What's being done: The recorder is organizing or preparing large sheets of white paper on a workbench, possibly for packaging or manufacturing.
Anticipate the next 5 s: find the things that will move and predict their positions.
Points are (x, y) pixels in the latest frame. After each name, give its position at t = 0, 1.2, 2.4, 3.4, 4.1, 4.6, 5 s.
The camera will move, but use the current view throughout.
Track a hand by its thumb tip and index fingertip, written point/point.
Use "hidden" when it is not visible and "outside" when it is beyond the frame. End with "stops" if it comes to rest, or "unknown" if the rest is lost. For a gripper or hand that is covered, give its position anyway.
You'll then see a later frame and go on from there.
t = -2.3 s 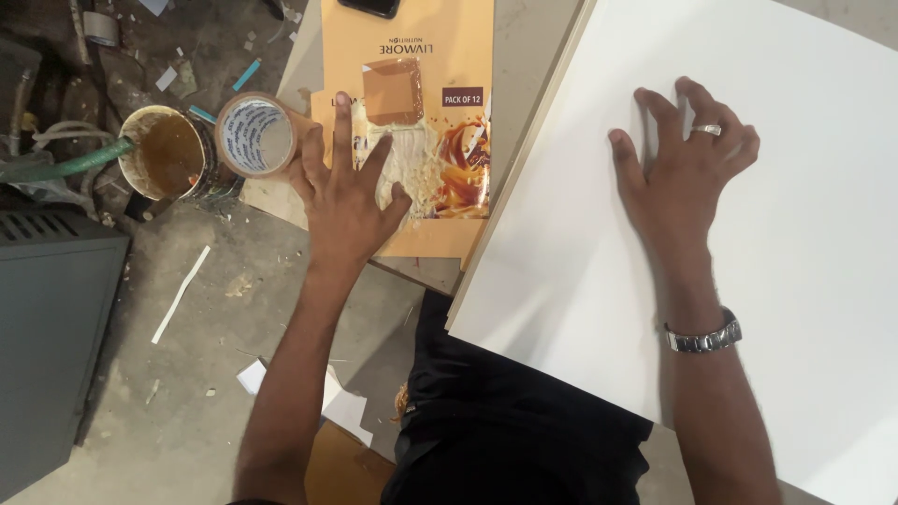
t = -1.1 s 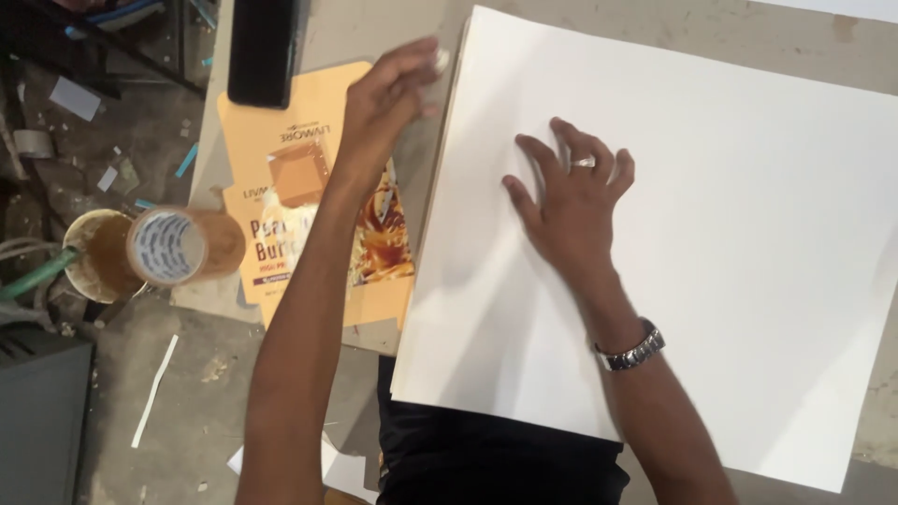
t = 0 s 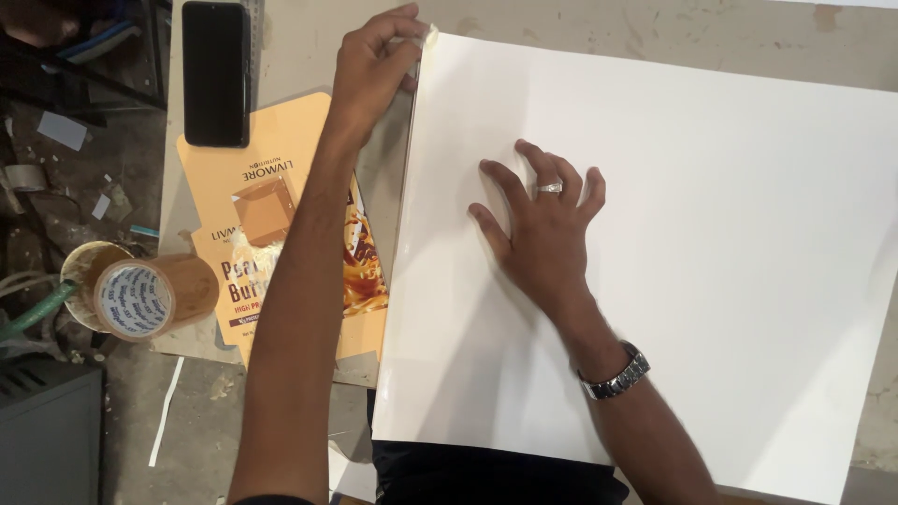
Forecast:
left hand: (415, 46)/(427, 31) (389, 252)/(405, 246) (366, 444)/(377, 428) unknown
right hand: (475, 212)/(487, 170) (478, 208)/(490, 165) (487, 223)/(498, 189) (484, 222)/(499, 183) (490, 217)/(502, 181) (492, 226)/(503, 200) (500, 238)/(504, 234)

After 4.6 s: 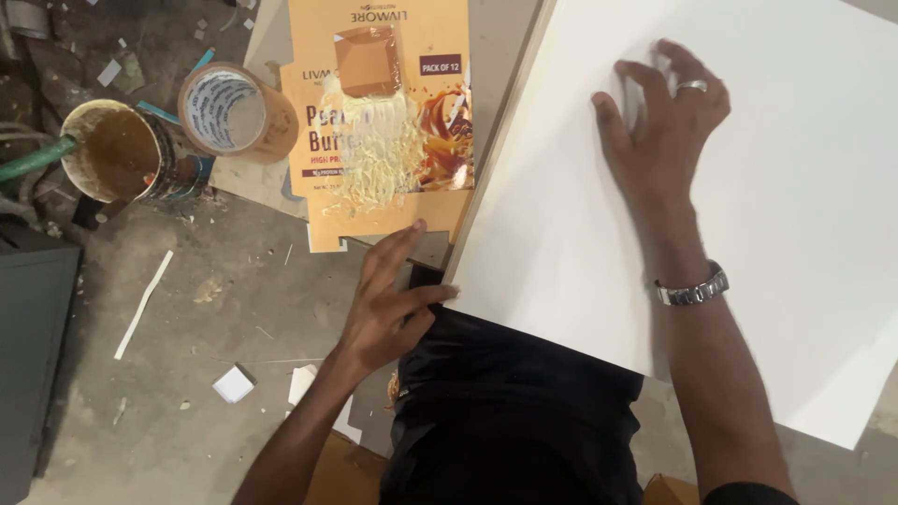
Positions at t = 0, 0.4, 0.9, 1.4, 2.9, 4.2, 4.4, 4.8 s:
large white paper sheet: (723, 175) (723, 175) (725, 185) (734, 170) outside hidden hidden hidden
left hand: (422, 310)/(449, 294) (453, 319)/(468, 286) (502, 305)/(554, 240) (528, 308)/(562, 234) (523, 260)/(511, 219) (334, 209)/(325, 185) (331, 221)/(330, 202) (358, 162)/(384, 121)
right hand: (603, 102)/(623, 75) (614, 110)/(618, 107) (538, 357)/(563, 257) (587, 332)/(579, 264) (589, 103)/(596, 75) (601, 103)/(619, 69) (602, 104)/(619, 68) (599, 98)/(620, 57)

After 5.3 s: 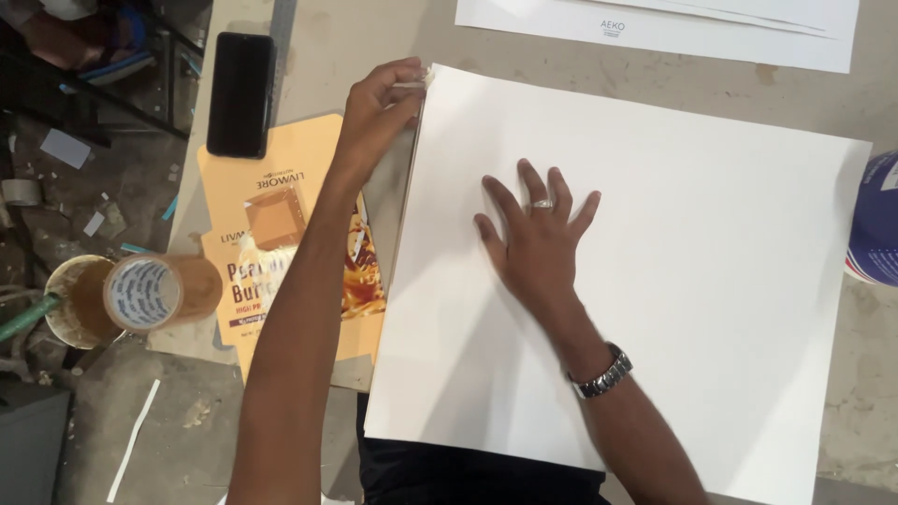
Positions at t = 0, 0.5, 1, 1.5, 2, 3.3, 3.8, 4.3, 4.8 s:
left hand: (415, 99)/(421, 72) (427, 86)/(439, 69) (428, 74)/(440, 63) (414, 134)/(427, 126) (389, 280)/(404, 268) (350, 396)/(360, 383) (421, 97)/(430, 76) (421, 99)/(444, 80) (405, 184)/(425, 184)

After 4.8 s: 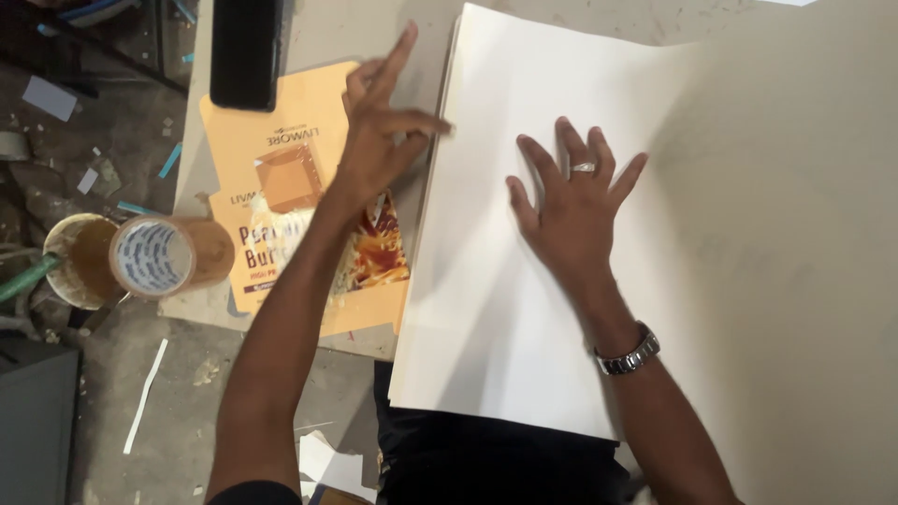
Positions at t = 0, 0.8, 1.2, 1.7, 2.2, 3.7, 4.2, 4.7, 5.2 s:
large white paper sheet: (645, 238) (645, 238) (645, 238) (645, 238) (670, 251) outside outside outside outside
left hand: (420, 136)/(443, 135) (381, 429)/(399, 436) (382, 430)/(400, 428) (489, 434)/(526, 400) (506, 443)/(522, 397) (511, 458)/(517, 440) (515, 433)/(532, 405) (517, 420)/(522, 388) (517, 423)/(519, 393)
right hand: (510, 184)/(524, 145) (519, 197)/(532, 157) (519, 197)/(536, 158) (647, 180)/(624, 147) (567, 419)/(560, 347) (648, 133)/(666, 78) (644, 104)/(662, 70) (649, 38)/(667, 30) (629, 34)/outside

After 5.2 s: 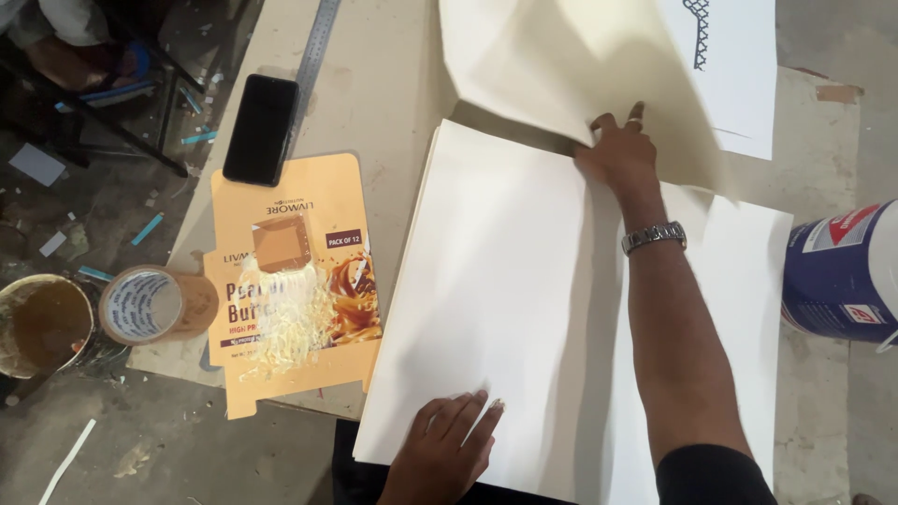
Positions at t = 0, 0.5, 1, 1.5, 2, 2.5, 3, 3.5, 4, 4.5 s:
large white paper sheet: (589, 70) (600, 69) (591, 65) (615, 73) (612, 82) (623, 68) (616, 69) hidden hidden hidden
left hand: (488, 441)/(494, 403) (489, 445)/(494, 407) (487, 443)/(490, 403) (484, 444)/(489, 411) (485, 445)/(488, 409) (489, 444)/(494, 410) (486, 443)/(491, 408) (485, 441)/(488, 405) (479, 424)/(469, 373) (313, 296)/(281, 260)
right hand: (581, 141)/(599, 123) (559, 139)/(606, 114) (559, 163)/(602, 114) (556, 168)/(596, 119) (553, 171)/(595, 120) (556, 165)/(597, 109) (557, 163)/(601, 105) (569, 116)/(576, 113) (488, 273)/(491, 248) (500, 266)/(502, 242)

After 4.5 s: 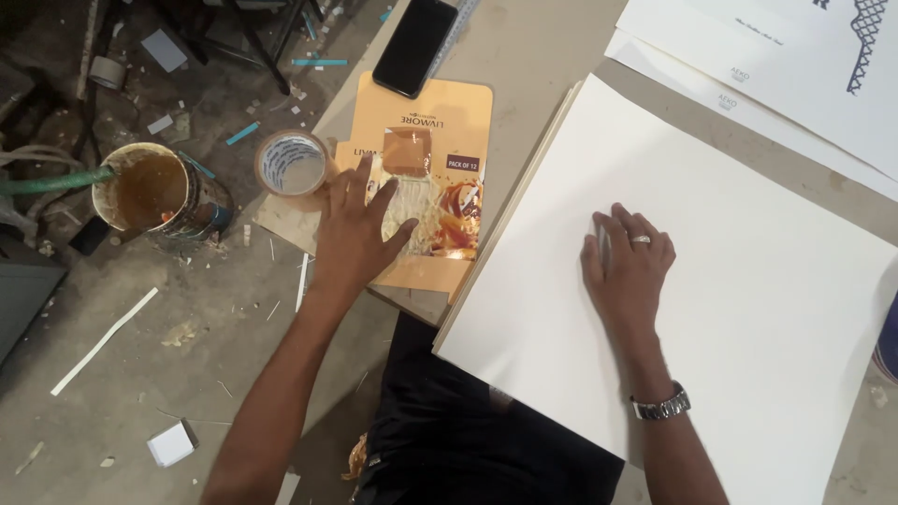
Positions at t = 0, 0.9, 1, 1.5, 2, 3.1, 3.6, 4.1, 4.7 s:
left hand: (410, 224)/(391, 183) (439, 211)/(421, 177) (428, 197)/(418, 172) (409, 202)/(422, 180) (389, 207)/(400, 179) (394, 191)/(408, 152) (395, 225)/(388, 209) (358, 280)/(353, 266) (504, 165)/(520, 141)
right hand: (591, 241)/(599, 218) (590, 241)/(600, 218) (591, 242)/(600, 218) (592, 243)/(601, 219) (591, 243)/(601, 219) (590, 245)/(599, 221) (587, 247)/(596, 225) (588, 245)/(596, 223) (573, 244)/(597, 211)

